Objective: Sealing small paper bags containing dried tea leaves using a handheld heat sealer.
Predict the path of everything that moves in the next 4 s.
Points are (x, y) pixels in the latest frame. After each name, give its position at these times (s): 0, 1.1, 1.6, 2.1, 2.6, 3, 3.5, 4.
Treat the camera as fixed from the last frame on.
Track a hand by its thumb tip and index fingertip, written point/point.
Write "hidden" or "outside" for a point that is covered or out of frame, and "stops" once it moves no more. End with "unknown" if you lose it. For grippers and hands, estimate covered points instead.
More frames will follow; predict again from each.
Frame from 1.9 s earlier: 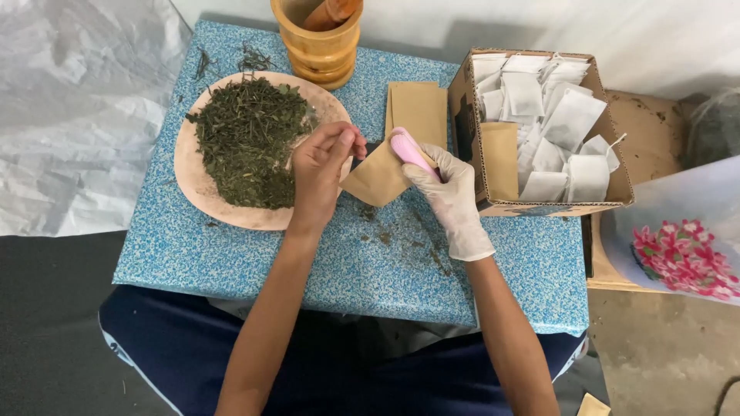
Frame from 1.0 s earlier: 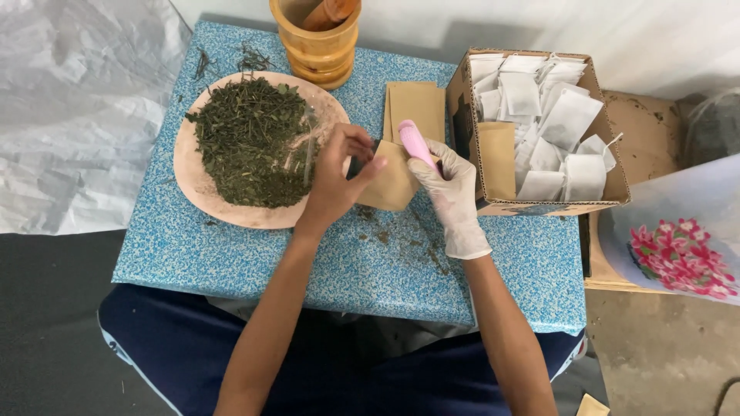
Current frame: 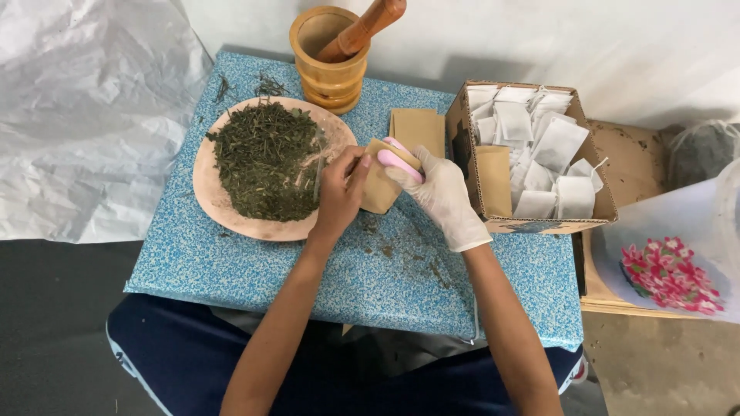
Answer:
brown paper bag: (382, 181) (362, 160) (369, 175) (376, 183) stops
pink handheld heat sealer: (400, 162) (448, 128) (397, 145) (389, 159) (395, 165) stops
left hand: (365, 154)/(376, 166) (335, 142)/(347, 155) (345, 149)/(356, 147) (359, 152)/(367, 153) (367, 156)/(375, 160) (367, 153)/(377, 162) (370, 153)/(370, 164) (371, 155)/(366, 164)
right hand: (378, 172)/(404, 169) (417, 147)/(441, 111) (387, 157)/(405, 149) (372, 174)/(396, 157) (377, 175)/(396, 169) stops

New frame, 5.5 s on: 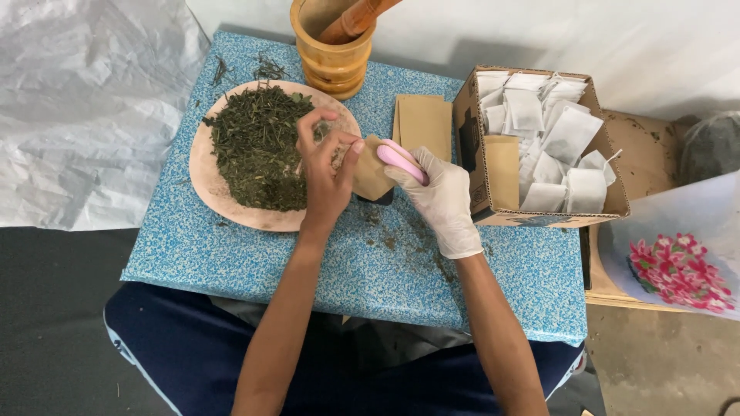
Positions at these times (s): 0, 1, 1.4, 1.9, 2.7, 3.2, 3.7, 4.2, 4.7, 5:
brown paper bag: (372, 171) (372, 172) (370, 171) (367, 168) (357, 161) stops
left hand: (362, 140)/(358, 151) (377, 150)/(365, 166) (374, 149)/(359, 167) (372, 147)/(354, 166) (360, 141)/(344, 161) (358, 140)/(342, 160) (362, 146)/(348, 160) (360, 144)/(348, 158) (359, 140)/(346, 158) (355, 139)/(343, 156)
right hand: (383, 171)/(402, 170) (388, 174)/(407, 172) (389, 173)/(407, 173) (388, 174)/(407, 173) (384, 176)/(402, 173) (385, 175)/(399, 163) (382, 172)/(394, 149) (382, 171)/(391, 172) (380, 172)/(390, 175) (382, 173)/(396, 178)

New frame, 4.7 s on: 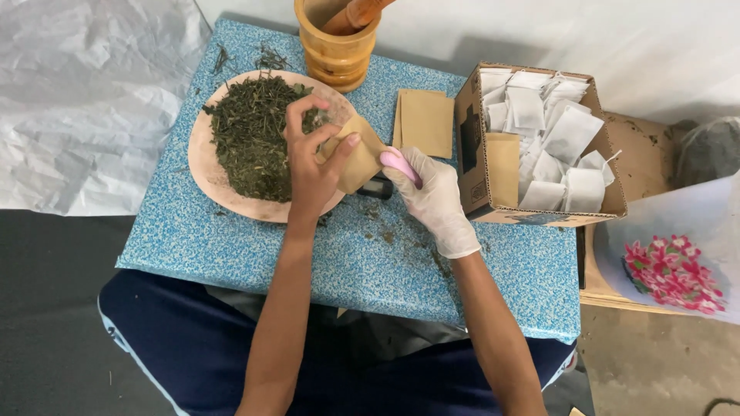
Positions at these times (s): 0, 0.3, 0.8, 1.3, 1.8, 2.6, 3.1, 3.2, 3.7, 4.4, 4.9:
brown paper bag: (354, 155) (357, 150) (335, 134) (374, 158) (392, 182) (389, 179) (392, 177) (399, 181) (397, 174) (382, 162) (388, 165)
pink handheld heat sealer: (401, 166) (400, 166) (415, 161) (443, 155) (451, 159) (430, 160) (453, 152) (458, 151) (460, 148) (445, 137) (429, 133)
left hand: (361, 133)/(347, 150) (357, 131)/(343, 148) (325, 116)/(319, 136) (372, 139)/(366, 159) (389, 154)/(389, 133) (397, 155)/(393, 149) (389, 150)/(390, 142) (399, 162)/(396, 142) (396, 164)/(394, 153) (363, 144)/(371, 147) (364, 137)/(375, 140)
right hand: (381, 166)/(391, 169) (383, 166)/(396, 172) (399, 162)/(407, 157) (413, 157)/(437, 141) (414, 159)/(431, 142) (409, 167)/(418, 143) (423, 156)/(434, 138) (427, 155)/(439, 139) (426, 154)/(446, 128) (428, 145)/(441, 116) (430, 148)/(423, 149)

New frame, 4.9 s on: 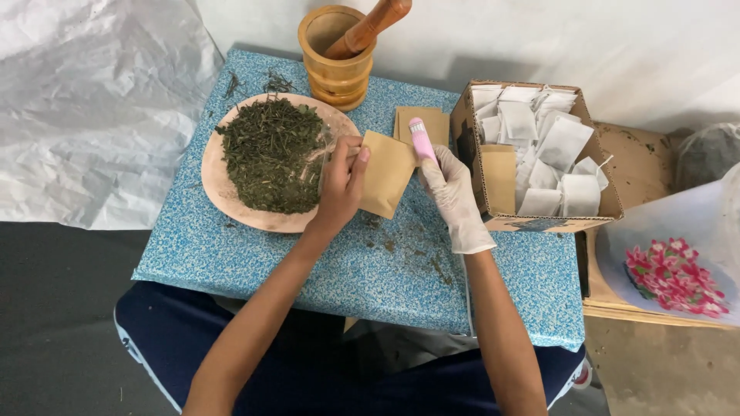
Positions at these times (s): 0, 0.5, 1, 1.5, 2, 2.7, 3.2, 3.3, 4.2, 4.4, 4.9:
brown paper bag: (384, 173) (395, 203) (393, 218) (405, 186) (394, 176) (390, 172) (392, 177) (391, 177) (389, 181) stops
pink handheld heat sealer: (422, 143) (423, 148) (413, 158) (460, 144) (429, 149) (452, 143) (430, 144) (421, 149) (407, 167) stops
left hand: (360, 147)/(371, 151) (380, 165)/(383, 146) (381, 159)/(388, 150) (400, 187)/(403, 178) (393, 172)/(394, 174) (380, 164)/(384, 175) (382, 162)/(382, 173) (377, 160)/(379, 174) (382, 162)/(386, 167) (385, 163)/(389, 167) (384, 160)/(385, 162)
right hand: (423, 157)/(417, 159) (413, 162)/(418, 163) (382, 195)/(404, 167) (414, 160)/(438, 151) (392, 184)/(414, 150) (445, 148)/(440, 136) (425, 157)/(424, 149) (413, 166)/(416, 156) (395, 183)/(407, 168) (397, 185)/(411, 166) (395, 184)/(407, 162)

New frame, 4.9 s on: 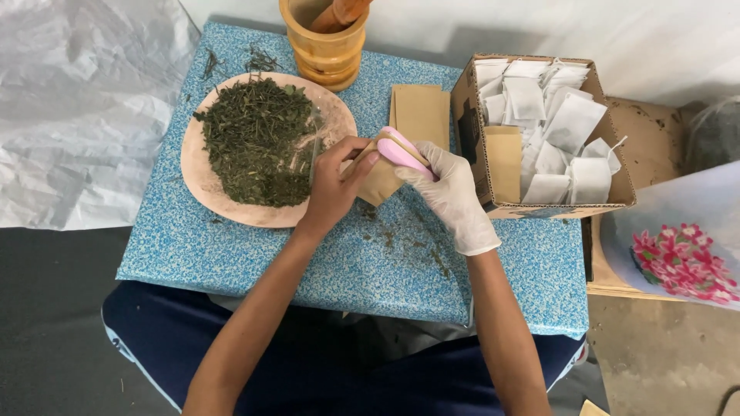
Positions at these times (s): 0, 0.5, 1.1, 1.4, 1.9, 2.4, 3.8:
left hand: (378, 151)/(379, 153) (376, 154)/(368, 160) (376, 152)/(366, 164) (375, 151)/(362, 163) (373, 148)/(362, 161) (373, 148)/(361, 159) (368, 144)/(356, 162)
right hand: (391, 175)/(404, 151) (393, 175)/(400, 163) (393, 174)/(400, 165) (394, 174)/(401, 167) stops

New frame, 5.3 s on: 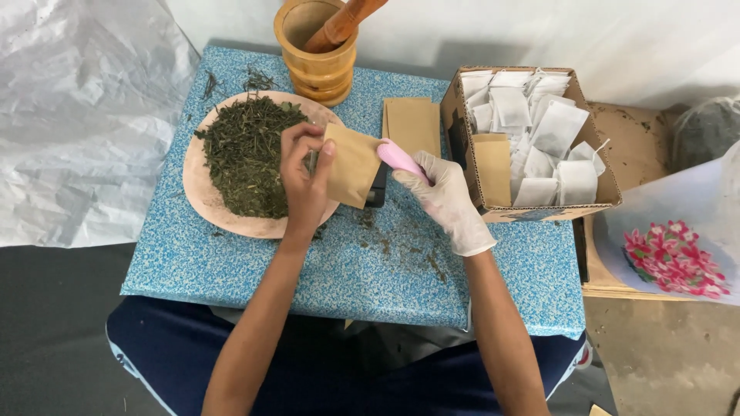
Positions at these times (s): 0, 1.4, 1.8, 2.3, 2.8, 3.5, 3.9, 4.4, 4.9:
brown paper bag: (350, 165) (377, 166) (376, 176) (374, 175) (373, 180) (373, 180) (371, 177) stops
pink handheld heat sealer: (401, 162) (410, 130) (398, 154) (398, 159) stops
left hand: (333, 141)/(330, 158) (371, 144)/(371, 162) (379, 154)/(373, 167) (376, 156)/(372, 162) (374, 160)/(372, 162) (376, 159)/(363, 165) (375, 157)/(358, 164) (373, 155)/(355, 163) (372, 152)/(353, 161)
right hand: (392, 174)/(401, 176) (407, 144)/(404, 127) (389, 166)/(394, 159) (388, 174)/(401, 164) (385, 174)/(399, 168) (386, 173)/(399, 167) (387, 174)/(401, 171) stops

